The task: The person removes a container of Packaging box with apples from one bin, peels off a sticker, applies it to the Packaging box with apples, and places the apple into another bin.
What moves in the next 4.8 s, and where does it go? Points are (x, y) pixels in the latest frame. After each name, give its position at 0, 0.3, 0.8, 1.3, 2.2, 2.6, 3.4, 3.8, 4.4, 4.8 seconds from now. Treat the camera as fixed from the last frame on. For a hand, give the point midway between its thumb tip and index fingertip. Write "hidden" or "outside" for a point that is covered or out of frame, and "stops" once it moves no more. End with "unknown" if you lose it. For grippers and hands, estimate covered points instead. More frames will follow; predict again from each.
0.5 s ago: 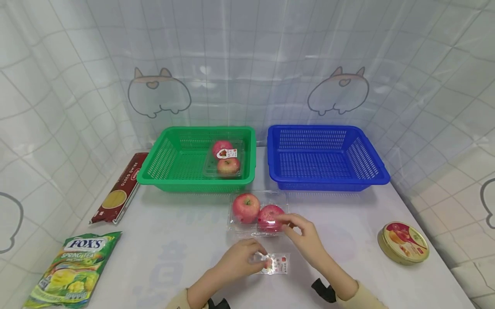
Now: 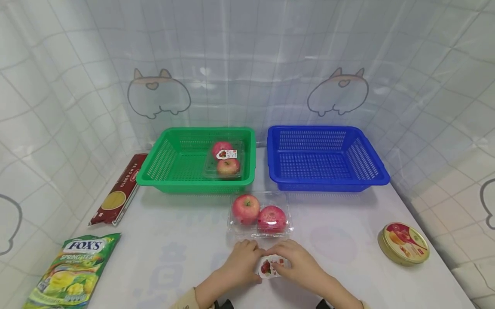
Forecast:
white fruit label sticker: (270, 267) (268, 268) (270, 266) (273, 268) (268, 243) (262, 210) (258, 209) stops
left hand: (256, 272) (253, 277) (253, 271) (251, 270) (247, 263) (249, 215) (249, 220) (250, 218) (243, 210) (229, 202)
right hand: (262, 263) (256, 273) (254, 271) (257, 277) (269, 231) (265, 205) (257, 215) (255, 215) (259, 212) (278, 199)

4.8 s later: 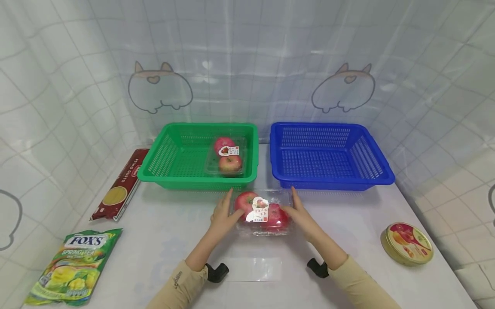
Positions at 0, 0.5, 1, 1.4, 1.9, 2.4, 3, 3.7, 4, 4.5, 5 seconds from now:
clear plastic box with two apples: (261, 212) (262, 213) (259, 220) (257, 211) (264, 204) (261, 206) (228, 176) (212, 163) (197, 151) (183, 147) (181, 155)
white fruit label sticker: (260, 209) (260, 210) (258, 218) (257, 208) (270, 199) (267, 197) (231, 169) (214, 156) (201, 143) (186, 138) (182, 146)
left hand: (231, 200) (233, 197) (228, 203) (220, 195) (224, 199) (225, 203) (194, 186) (177, 173) (156, 165) (128, 174) (135, 177)
right hand: (280, 197) (279, 200) (278, 205) (279, 191) (284, 172) (270, 165) (252, 166) (227, 163) (213, 152) (194, 145) (188, 151)

